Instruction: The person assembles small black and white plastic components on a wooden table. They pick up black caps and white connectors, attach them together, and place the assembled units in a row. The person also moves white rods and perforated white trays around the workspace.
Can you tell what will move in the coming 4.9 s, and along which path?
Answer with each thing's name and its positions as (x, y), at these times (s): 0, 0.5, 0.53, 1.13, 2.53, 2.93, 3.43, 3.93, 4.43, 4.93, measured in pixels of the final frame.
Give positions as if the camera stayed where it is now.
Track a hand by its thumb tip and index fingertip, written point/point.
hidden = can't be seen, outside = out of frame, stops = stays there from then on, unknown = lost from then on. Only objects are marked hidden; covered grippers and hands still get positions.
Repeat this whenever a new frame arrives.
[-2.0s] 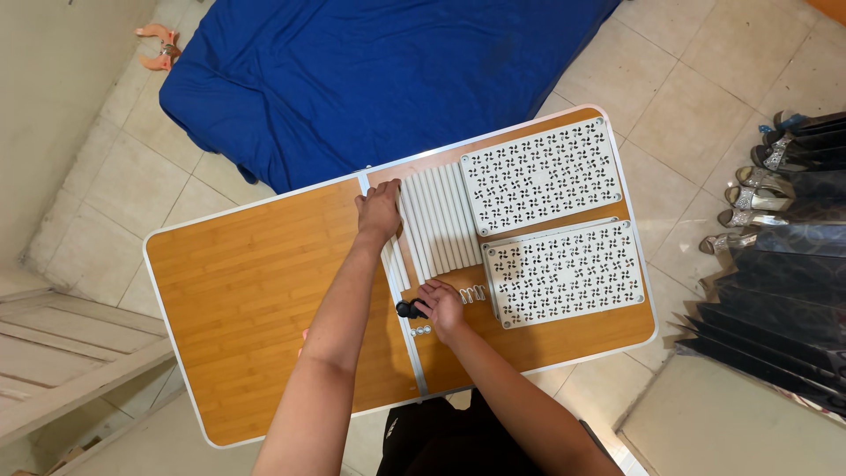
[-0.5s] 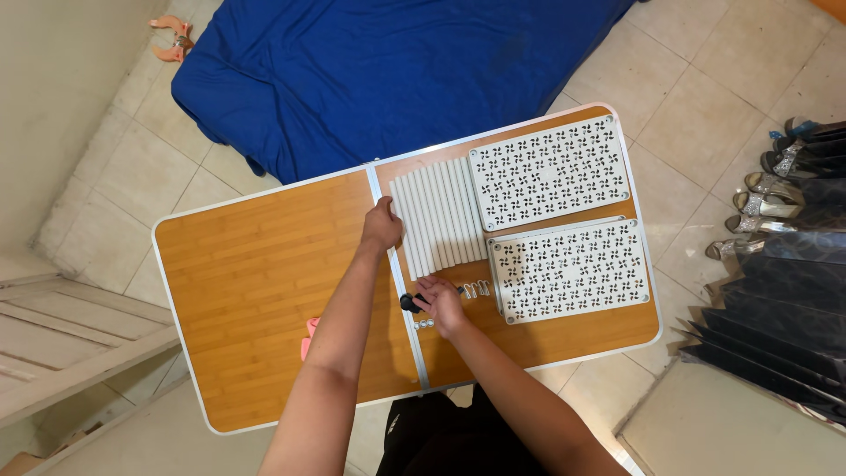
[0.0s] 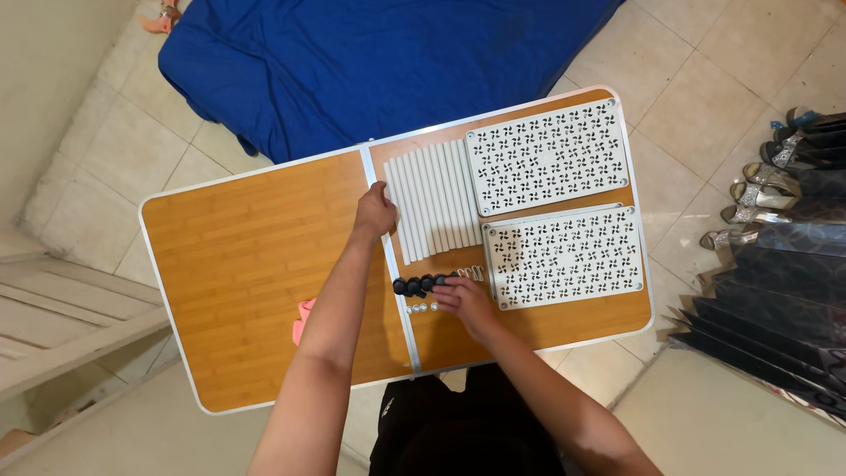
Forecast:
white perforated tray: (563, 258) (563, 258) (563, 258) (556, 260) (559, 241) stops
bunch of small white hooks: (469, 274) (469, 274) (469, 274) (469, 274) (469, 274) (469, 274) (466, 269) (467, 266) (467, 256) (466, 256)
left hand: (385, 202)/(383, 183) (373, 233)/(370, 211) (374, 237)/(373, 217) (478, 302)/(466, 285) (487, 292)/(482, 284) (460, 305)/(460, 297) (438, 319)/(438, 291) (449, 317)/(461, 282) (452, 306)/(456, 268) (431, 310)/(430, 280)
right hand: (456, 290)/(447, 281) (476, 297)/(470, 290) (478, 296)/(472, 290) (608, 283)/(597, 279) (591, 289)/(580, 291) (486, 331)/(478, 305) (456, 318)/(454, 280) (463, 307)/(460, 274) (460, 298)/(459, 262) (453, 308)/(460, 262)

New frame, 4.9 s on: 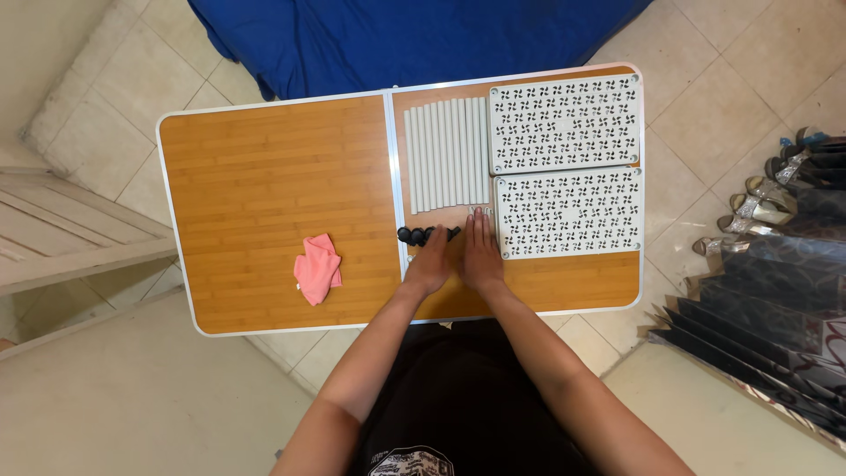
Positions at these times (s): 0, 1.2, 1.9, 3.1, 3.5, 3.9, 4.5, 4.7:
left hand: (441, 258)/(442, 230) (465, 238)/(467, 216) (457, 233)/(460, 211) (442, 239)/(440, 221) (449, 238)/(442, 222) (451, 241)/(451, 224) (400, 243)/(408, 236) (384, 258)/(391, 250)
right hand: (461, 260)/(474, 215) (468, 258)/(484, 221) (470, 257)/(482, 221) (468, 267)/(465, 229) (465, 268)/(460, 235) (467, 268)/(460, 234) (443, 270)/(435, 246) (437, 264)/(428, 246)

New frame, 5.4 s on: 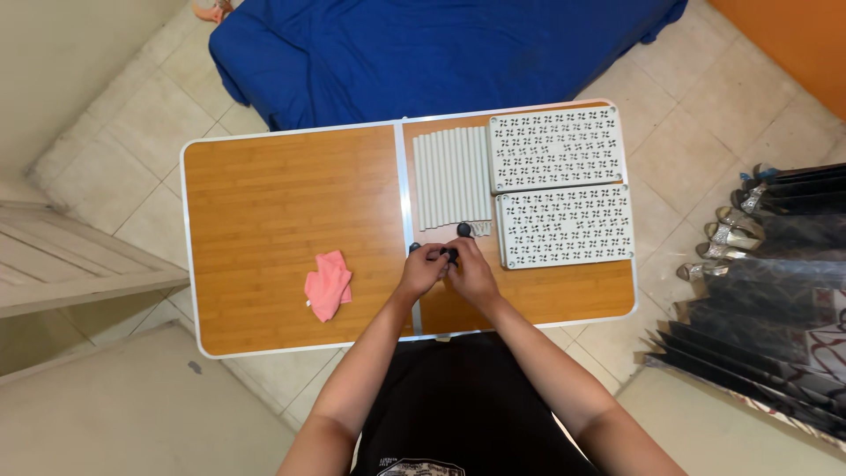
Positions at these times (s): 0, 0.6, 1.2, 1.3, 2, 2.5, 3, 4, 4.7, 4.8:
black caster wheel: (449, 254) (439, 240) (443, 237) (444, 236) (455, 228) stops
black caster wheel: hidden hidden hidden hidden (434, 254) (458, 240) (464, 247) (438, 230) stops
left hand: (446, 256)/(447, 250) (443, 240)/(433, 234) (440, 241)/(435, 235) (439, 240)/(434, 234) (431, 262)/(430, 253) (462, 250)/(457, 229) (461, 262)/(462, 231) (439, 234)/(434, 226) (438, 226)/(436, 222) (438, 225)/(435, 221)
right hand: (449, 266)/(449, 246) (499, 285)/(489, 270) (529, 288)/(519, 276) (529, 289)/(519, 278) (493, 290)/(487, 280) (493, 278)/(489, 258) (483, 262)/(484, 246) (528, 267)/(521, 258) (554, 269)/(544, 259) (552, 269)/(543, 259)

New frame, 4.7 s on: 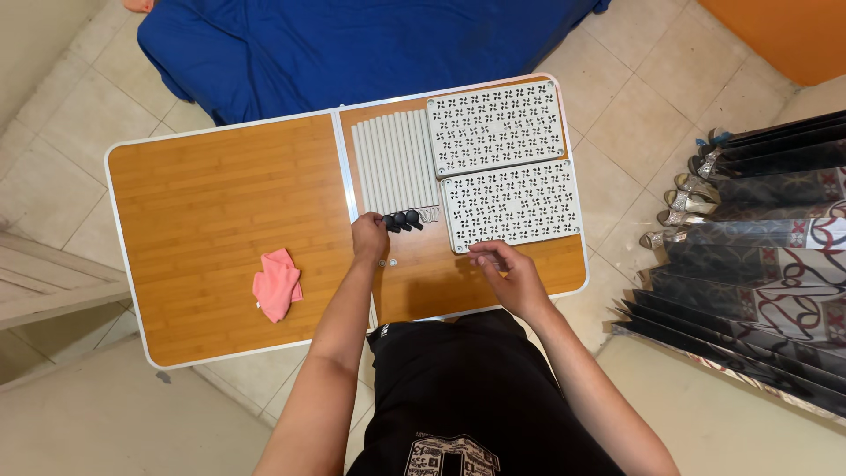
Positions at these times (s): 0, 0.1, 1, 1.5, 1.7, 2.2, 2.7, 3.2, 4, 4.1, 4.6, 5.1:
black caster wheel: hidden hidden (367, 246) (377, 235) (397, 236) (426, 260) (424, 257) (414, 263) (370, 236) (368, 235) (371, 228) (372, 225)
bunch of small white caps: (389, 263) (389, 263) (389, 263) (389, 263) (389, 263) (389, 263) (389, 263) (389, 263) (389, 263) (389, 263) (389, 263) (369, 252)
left hand: (383, 221)/(380, 217) (382, 220)/(379, 216) (373, 255)/(361, 239) (381, 243)/(373, 232) (397, 250)/(394, 231) (425, 270)/(430, 243) (420, 270)/(414, 244) (419, 268)/(411, 247) (371, 238)/(363, 234) (370, 237)/(362, 232) (370, 234)/(360, 225) (368, 271)/(366, 255)
right hand: (481, 259)/(472, 249) (479, 259)/(470, 249) (464, 262)/(454, 251) (473, 270)/(463, 257) (460, 268)/(449, 254) (442, 269)/(436, 246) (433, 273)/(435, 245) (421, 281)/(427, 254) (466, 254)/(463, 235) (465, 257)/(463, 237) (451, 253)/(449, 236) (408, 272)/(406, 256)

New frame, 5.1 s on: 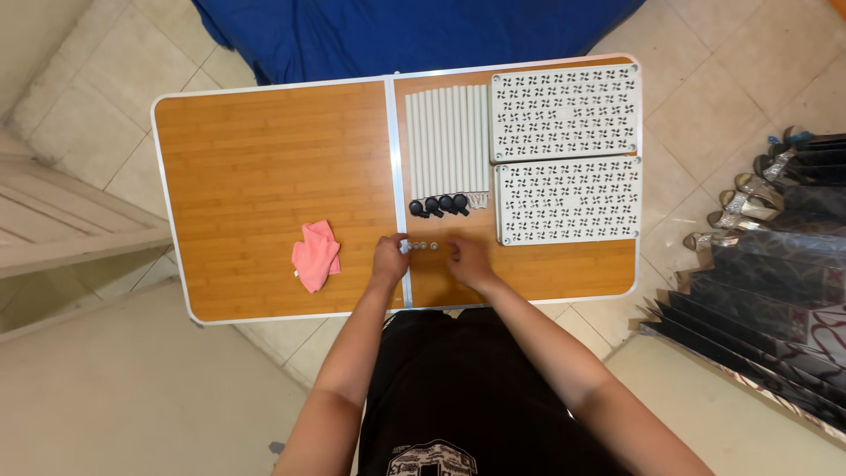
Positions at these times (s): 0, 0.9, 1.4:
left hand: (408, 252)/(406, 235) (415, 250)/(417, 238) (428, 242)/(426, 232)

